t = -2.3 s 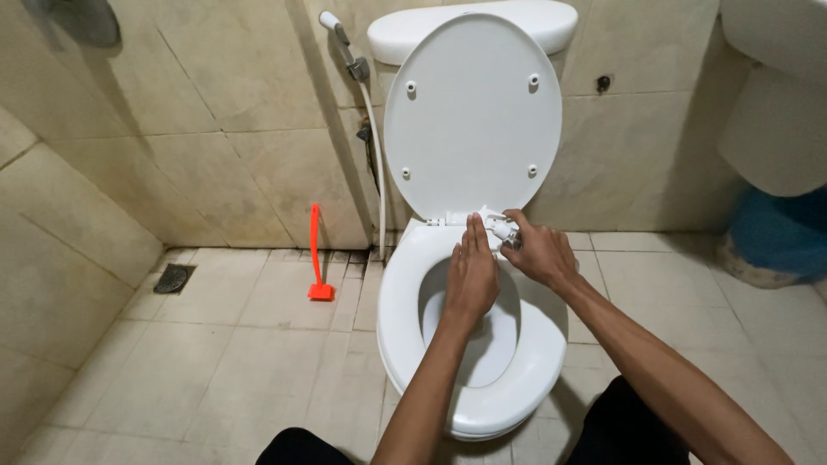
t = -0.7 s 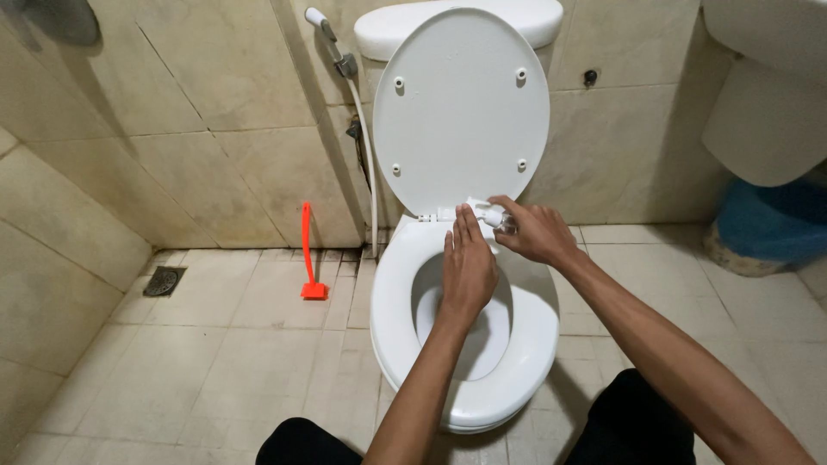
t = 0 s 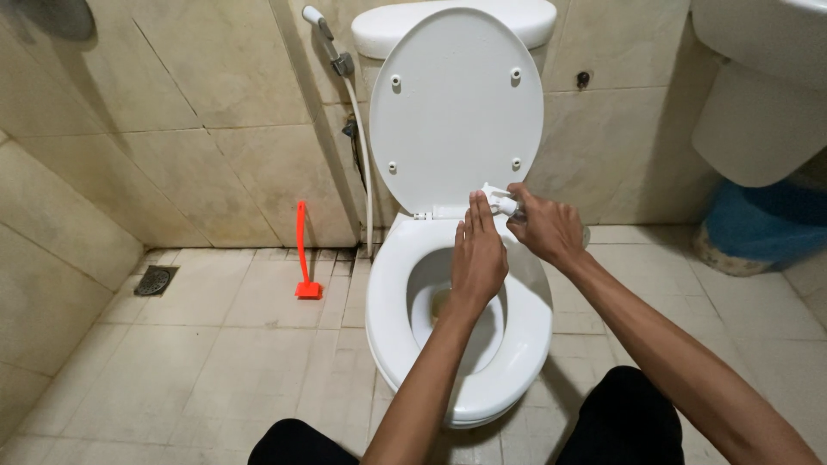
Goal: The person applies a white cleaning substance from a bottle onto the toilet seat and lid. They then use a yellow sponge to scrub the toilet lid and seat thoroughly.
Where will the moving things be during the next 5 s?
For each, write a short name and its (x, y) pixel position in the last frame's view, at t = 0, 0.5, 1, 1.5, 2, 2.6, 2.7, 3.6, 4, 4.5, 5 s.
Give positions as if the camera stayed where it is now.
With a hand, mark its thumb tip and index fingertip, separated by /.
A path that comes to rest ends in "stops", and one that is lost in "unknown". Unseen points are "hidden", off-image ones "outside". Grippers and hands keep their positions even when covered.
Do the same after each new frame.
clear spray bottle with white nozzle: (530, 216) (538, 225) (537, 236) (541, 250) (531, 258) (507, 251) (501, 250) (479, 229) (471, 218) (491, 215) (538, 204)
left hand: (490, 243)/(476, 197) (494, 251)/(482, 207) (490, 264)/(480, 218) (492, 277)/(478, 233) (481, 289)/(468, 244) (460, 283)/(444, 238) (455, 283)/(440, 237) (440, 263)/(420, 220) (440, 243)/(414, 204) (456, 239)/(433, 198) (493, 238)/(481, 191)
right hand: (512, 222)/(511, 191) (519, 232)/(520, 204) (521, 246)/(519, 214) (521, 260)/(520, 228) (510, 267)/(509, 235) (489, 262)/(481, 227) (483, 260)/(478, 229) (464, 242)/(455, 206) (459, 225)/(448, 189) (477, 222)/(465, 181) (523, 206)/(518, 166)

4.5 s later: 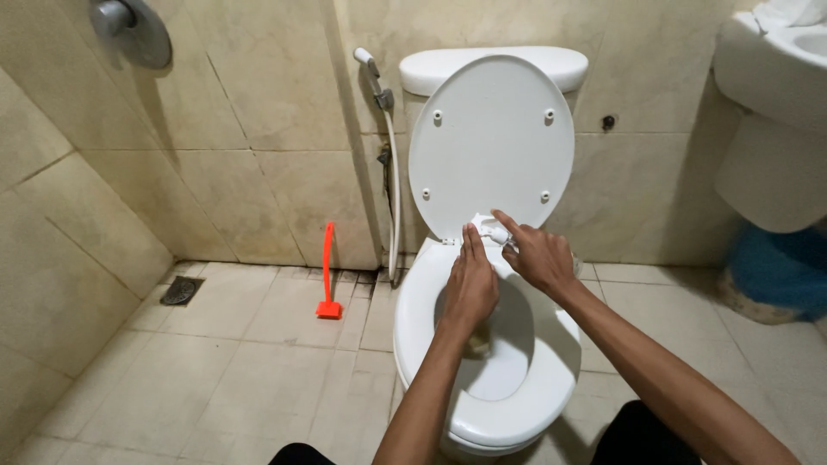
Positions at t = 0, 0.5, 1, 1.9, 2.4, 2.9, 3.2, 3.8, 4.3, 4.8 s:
clear spray bottle with white nozzle: (521, 245) (566, 237) (586, 244) (530, 257) (471, 235) (387, 140) (317, 21) outside outside outside
left hand: (487, 266)/(467, 227) (523, 267)/(513, 222) (541, 273)/(531, 227) (496, 275)/(478, 237) (452, 238)/(438, 200) (344, 98)/(343, 42) outside unknown
right hand: (507, 251)/(497, 212) (552, 238)/(549, 201) (572, 245)/(570, 215) (513, 262)/(511, 232) (454, 239)/(462, 203) (369, 118)/(368, 82) outside outside outside outside

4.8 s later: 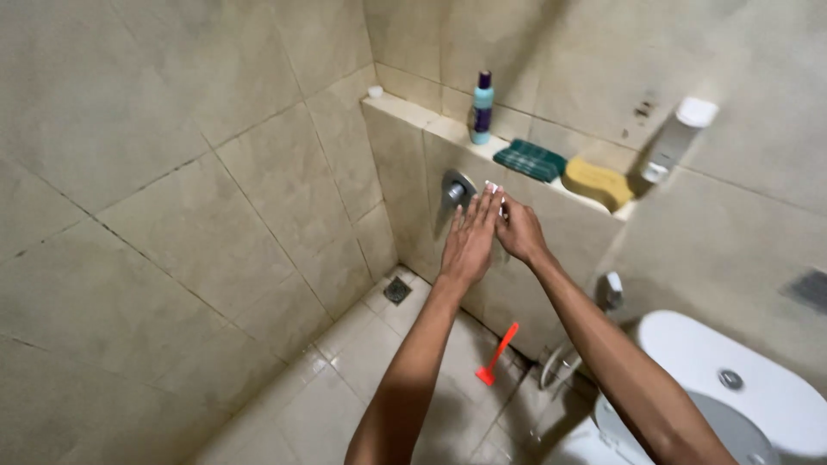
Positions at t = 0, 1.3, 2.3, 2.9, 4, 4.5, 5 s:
clear spray bottle with white nozzle: (501, 209) (448, 107) (450, 116) stops
yellow sponge: (598, 183) (598, 183) (598, 183) (598, 183) (586, 202) (611, 236) (686, 336)
left hand: (477, 238)/(499, 187) (435, 104)/(446, 73) (447, 148)/(446, 125) (531, 199)/(527, 176) (567, 221)/(584, 192) (591, 258)/(618, 220) (653, 349)/(690, 306)
right hand: (495, 212)/(492, 190) (440, 96)/(449, 81) (445, 143)/(453, 112) (535, 198)/(553, 176) (565, 212)/(594, 189) (594, 247)/(624, 218) (685, 354)/(703, 312)

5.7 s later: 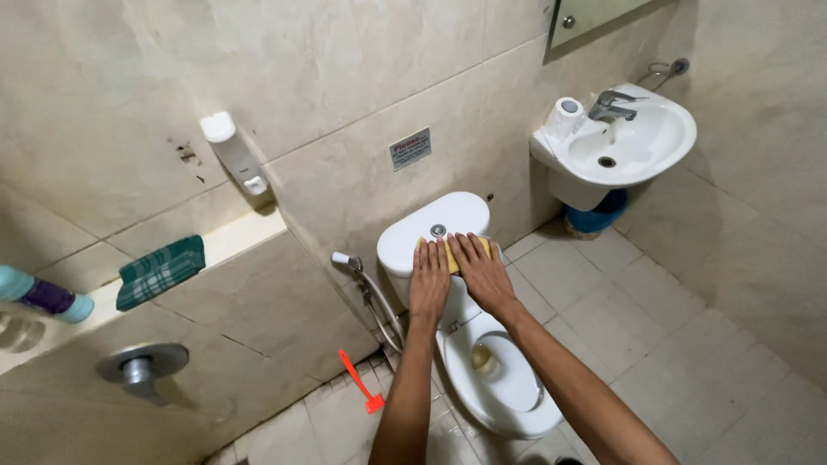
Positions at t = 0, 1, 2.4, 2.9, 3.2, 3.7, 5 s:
yellow sponge: (455, 254) (482, 268) (483, 266) (477, 285) (474, 288) (465, 254) (461, 299)
left hand: (439, 275)/(439, 241) (476, 292)/(464, 261) (469, 276)/(475, 264) (468, 302)/(472, 285) (466, 302)/(468, 285) (451, 266)/(459, 251) (447, 309)/(450, 297)
right hand: (456, 271)/(452, 237) (497, 274)/(476, 253) (485, 273)/(483, 261) (477, 295)/(476, 281) (478, 295)/(473, 281) (474, 255)/(463, 248) (467, 298)/(457, 293)

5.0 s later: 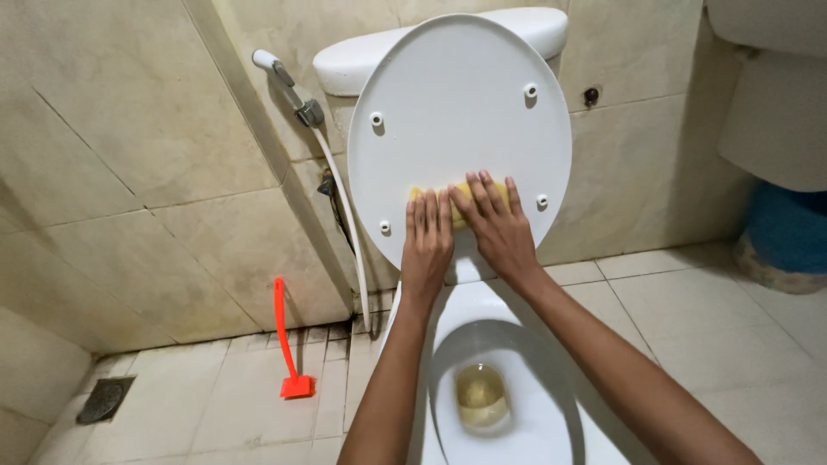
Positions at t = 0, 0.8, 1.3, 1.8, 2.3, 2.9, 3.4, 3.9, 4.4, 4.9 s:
yellow sponge: (460, 204) (447, 68) (430, 78) (498, 66) (419, 84) (418, 161) (412, 166) (404, 162) (415, 197) (411, 106)
left hand: (434, 229)/(440, 193) (417, 102)/(423, 53) (404, 119)/(404, 67) (465, 93)/(477, 40) (393, 111)/(394, 70) (394, 186)/(396, 152) (383, 182)/(392, 150) (381, 186)/(379, 156) (392, 220)/(393, 189) (387, 137)/(382, 98)
right hand: (478, 216)/(453, 186) (452, 85)/(438, 39) (458, 89)/(416, 53) (525, 94)/(499, 43) (444, 108)/(414, 59) (431, 179)/(411, 147) (430, 179)/(407, 149) (423, 178)/(392, 151) (435, 210)/(404, 185) (431, 123)/(397, 89)

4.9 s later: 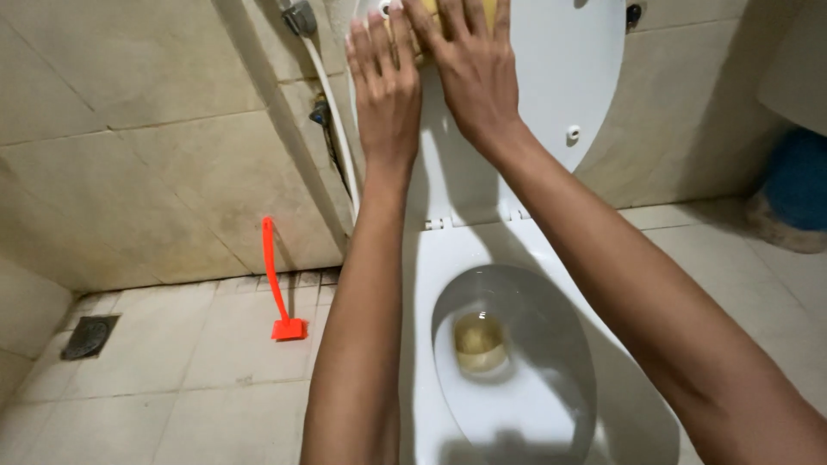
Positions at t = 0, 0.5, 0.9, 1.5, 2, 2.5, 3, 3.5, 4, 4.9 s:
yellow sponge: (425, 22) (444, 131) (458, 67) (476, 114) (487, 114) (499, 31) (517, 129) (563, 57) (553, 135) (549, 123)
left hand: (393, 63)/(391, 8) (417, 165)/(416, 125) (419, 106)/(431, 57) (464, 142)/(458, 96) (453, 136)/(471, 92) (456, 51)/outside (481, 154)/(492, 112) (505, 80)/(522, 50) (519, 160)/(533, 118) (512, 150)/(540, 107)
right hand: (449, 45)/outside (459, 151)/(429, 115) (488, 78)/(444, 43) (480, 136)/(469, 92) (510, 125)/(487, 86) (539, 45)/outside (534, 139)/(510, 108) unknown

